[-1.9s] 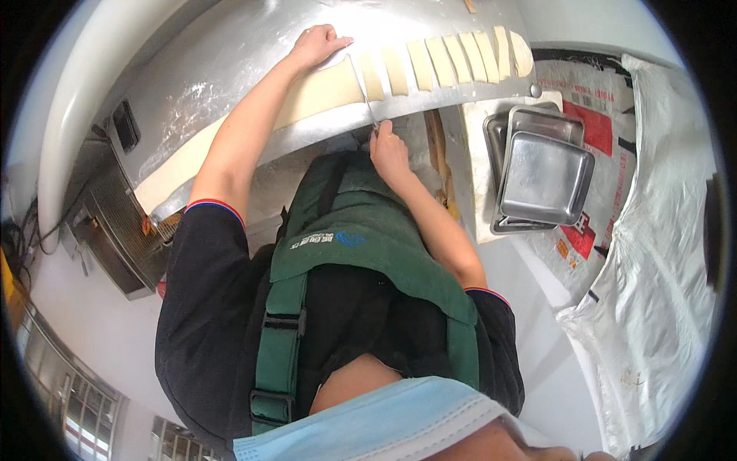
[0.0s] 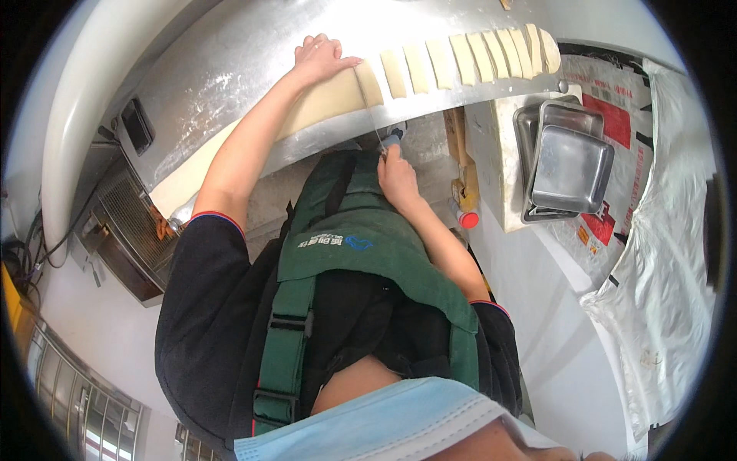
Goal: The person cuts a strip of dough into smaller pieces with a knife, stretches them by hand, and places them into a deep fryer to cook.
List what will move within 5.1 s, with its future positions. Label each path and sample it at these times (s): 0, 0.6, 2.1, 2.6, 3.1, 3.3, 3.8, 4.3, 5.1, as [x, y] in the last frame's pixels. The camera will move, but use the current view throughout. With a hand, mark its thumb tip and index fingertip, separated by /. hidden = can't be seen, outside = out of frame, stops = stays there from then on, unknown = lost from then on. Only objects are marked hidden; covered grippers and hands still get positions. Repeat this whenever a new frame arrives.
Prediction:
long knife with wooden handle: [372, 112] [355, 113] [332, 119] [328, 109] [316, 126] [317, 126] [316, 126] [309, 117] [315, 123]
left hand: [359, 64]/[333, 62] [342, 68]/[312, 67] [318, 73]/[290, 74] [313, 64]/[295, 67] [297, 85]/[275, 83] [293, 85]/[272, 86] [292, 86]/[273, 86] [287, 76]/[267, 83] [269, 88]/[255, 94]
right hand: [382, 158]/[391, 154] [366, 163]/[376, 160] [345, 168]/[355, 165] [345, 151]/[355, 150] [331, 175]/[341, 171] [335, 173]/[344, 168] [334, 171]/[344, 168] [331, 157]/[340, 153] [336, 172]/[346, 168]

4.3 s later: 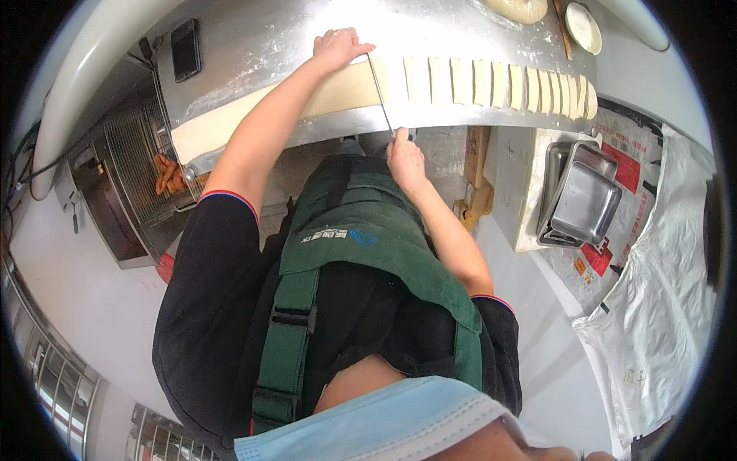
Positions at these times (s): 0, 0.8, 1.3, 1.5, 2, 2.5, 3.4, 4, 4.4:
long knife with wooden handle: [381, 98] [388, 105] [417, 184] [402, 145] [368, 107] [367, 107] [351, 111] [347, 107] [333, 113]
left hand: [376, 52]/[350, 51] [353, 56]/[332, 58] [345, 54]/[334, 54] [345, 52]/[333, 55] [355, 68]/[328, 68] [360, 66]/[334, 65] [339, 65]/[314, 65] [339, 59]/[317, 63] [321, 68]/[293, 71]
right hand: [392, 142]/[402, 141] [395, 157]/[406, 156] [425, 229]/[434, 227] [414, 201]/[423, 200] [377, 158]/[384, 155] [379, 155]/[388, 154] [358, 159]/[368, 156] [360, 150]/[369, 147] [342, 160]/[352, 157]

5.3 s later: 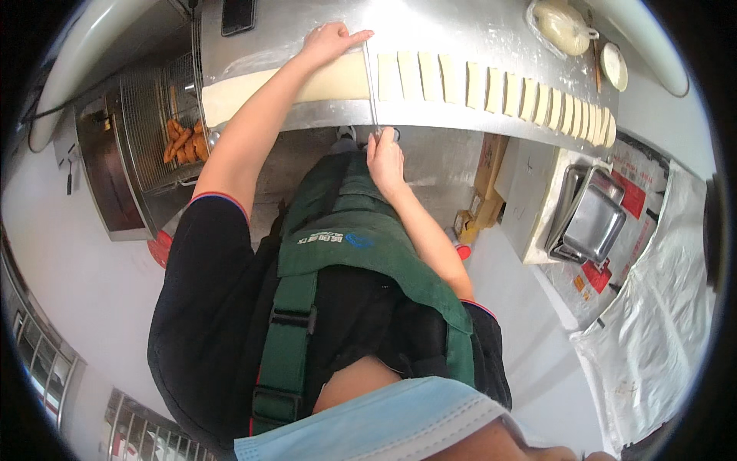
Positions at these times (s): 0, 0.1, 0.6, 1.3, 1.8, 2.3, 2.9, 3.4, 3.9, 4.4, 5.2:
long knife with wooden handle: [372, 90] [362, 94] [358, 102] [348, 91] [335, 104] [326, 93] [311, 104] [295, 108] [289, 100] [277, 114] [259, 113]
left hand: [369, 41]/[341, 48] [359, 45]/[328, 52] [360, 58]/[331, 56] [348, 44]/[318, 49] [336, 60]/[311, 58] [322, 48]/[297, 55] [315, 57]/[294, 60] [297, 62]/[274, 65] [296, 53]/[276, 59] [281, 68]/[260, 69] [263, 66]/[246, 71]
right hand: [372, 138]/[383, 138] [364, 144]/[376, 144] [363, 154]/[373, 152] [358, 142]/[369, 141] [347, 154]/[358, 152] [338, 144]/[348, 142] [333, 150]/[342, 147] [310, 156]/[321, 154] [313, 142]/[322, 141] [293, 159]/[303, 157] [280, 156]/[291, 152]

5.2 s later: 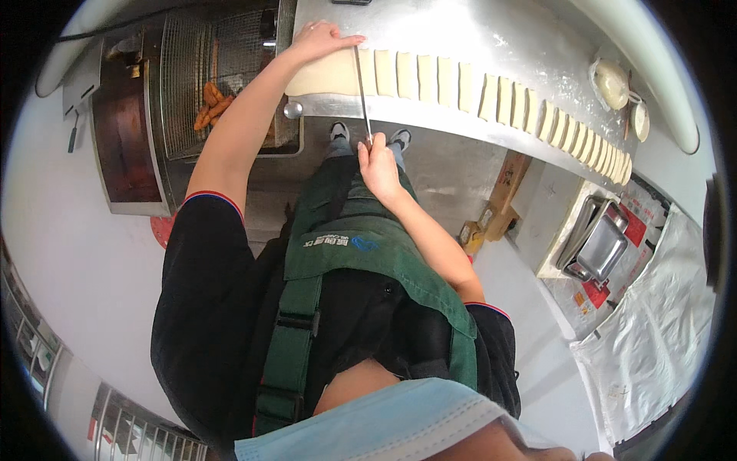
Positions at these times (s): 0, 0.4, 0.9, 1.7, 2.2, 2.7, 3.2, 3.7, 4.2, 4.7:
long knife with wooden handle: [363, 95] [359, 97] [351, 86] [336, 88] [437, 95] [529, 47] [546, 49] stops
rectangular dough piece: hidden hidden hidden [343, 71] [343, 71] [343, 71] [343, 71] [343, 71] [346, 73] [478, 28]
left hand: [363, 46]/[333, 46] [364, 51]/[336, 47] [354, 39]/[323, 43] [345, 41]/[321, 44] [311, 45]/[297, 34] [300, 56]/[278, 58] [299, 66]/[291, 70] [304, 65]/[298, 62] stops
right hand: [362, 145]/[374, 143] [359, 147]/[371, 146] [351, 136]/[363, 136] [343, 135]/[354, 135] [426, 129]/[438, 128] [546, 88]/[552, 87] [464, 45]/[469, 29] [354, 60]/[351, 48] [349, 73]/[347, 53] [501, 39]/[512, 34]

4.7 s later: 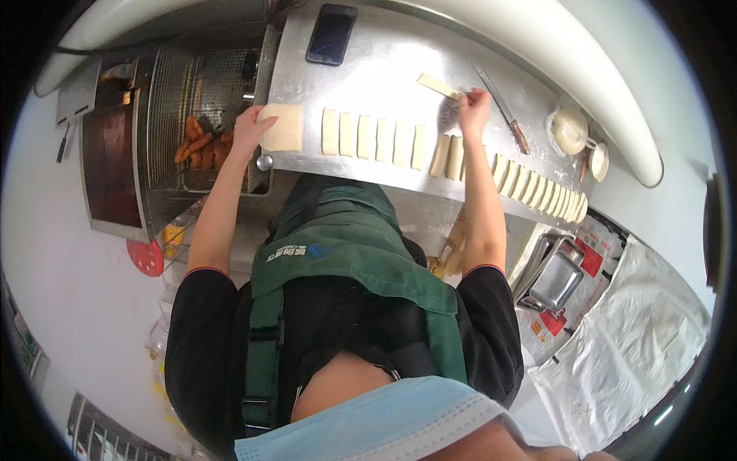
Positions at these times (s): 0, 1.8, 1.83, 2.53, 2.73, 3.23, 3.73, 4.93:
long knife with wooden handle: [502, 107] [387, 135] [363, 125] [305, 154] [304, 149] [304, 137] [291, 154] [278, 157]
left hand: [276, 119]/[271, 111] [293, 95]/[291, 90] [298, 89]/[296, 87] [312, 107]/[293, 101] [311, 107]/[293, 100] [311, 90]/[290, 90] [299, 103]/[280, 102] [288, 106]/[268, 106]
right hand: [460, 96]/[471, 91] [393, 183]/[397, 176] [372, 190]/[376, 184] [304, 197]/[314, 197] [304, 197]/[314, 197] [310, 180]/[318, 180] [291, 195]/[301, 193] [279, 196]/[289, 193]

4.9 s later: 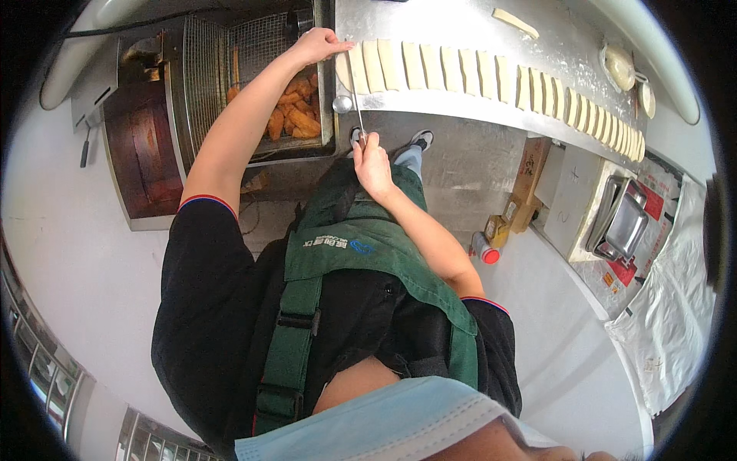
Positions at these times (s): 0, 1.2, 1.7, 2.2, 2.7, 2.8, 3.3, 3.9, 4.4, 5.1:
long knife with wooden handle: [355, 98] [350, 96] [355, 77] [439, 87] [560, 96] [575, 88] [582, 54] [595, 62] stops
rectangular dough piece: [516, 22] [516, 22] [516, 22] [516, 22] [516, 22] [516, 22] [513, 23] [543, 36] [519, 35] [528, 36]
tapered dough end piece: [343, 71] [343, 71] [343, 69] [330, 71] [417, 23] [422, 16] stops
rectangular dough piece: [506, 80] [506, 80] [506, 80] [506, 80] [506, 80] [506, 80] [506, 80] [506, 80] [506, 80] [536, 80]
left hand: [354, 48]/[329, 52] [352, 52]/[333, 53] [345, 43]/[337, 50] [334, 75]/[326, 63] [416, 23]/[415, 10] [416, 17]/[413, 7] [485, 16]/[470, 12] [535, 29]/[521, 17] [486, 27]/[475, 20] [517, 56]/[519, 62]
right hand: [357, 146]/[367, 142] [360, 147]/[370, 147] [360, 131]/[370, 129] [428, 147]/[438, 150] [556, 146]/[564, 146] [574, 128]/[582, 130] [600, 85]/[605, 81] [547, 42]/[537, 42] [536, 47]/[538, 40] [552, 79]/[550, 68]

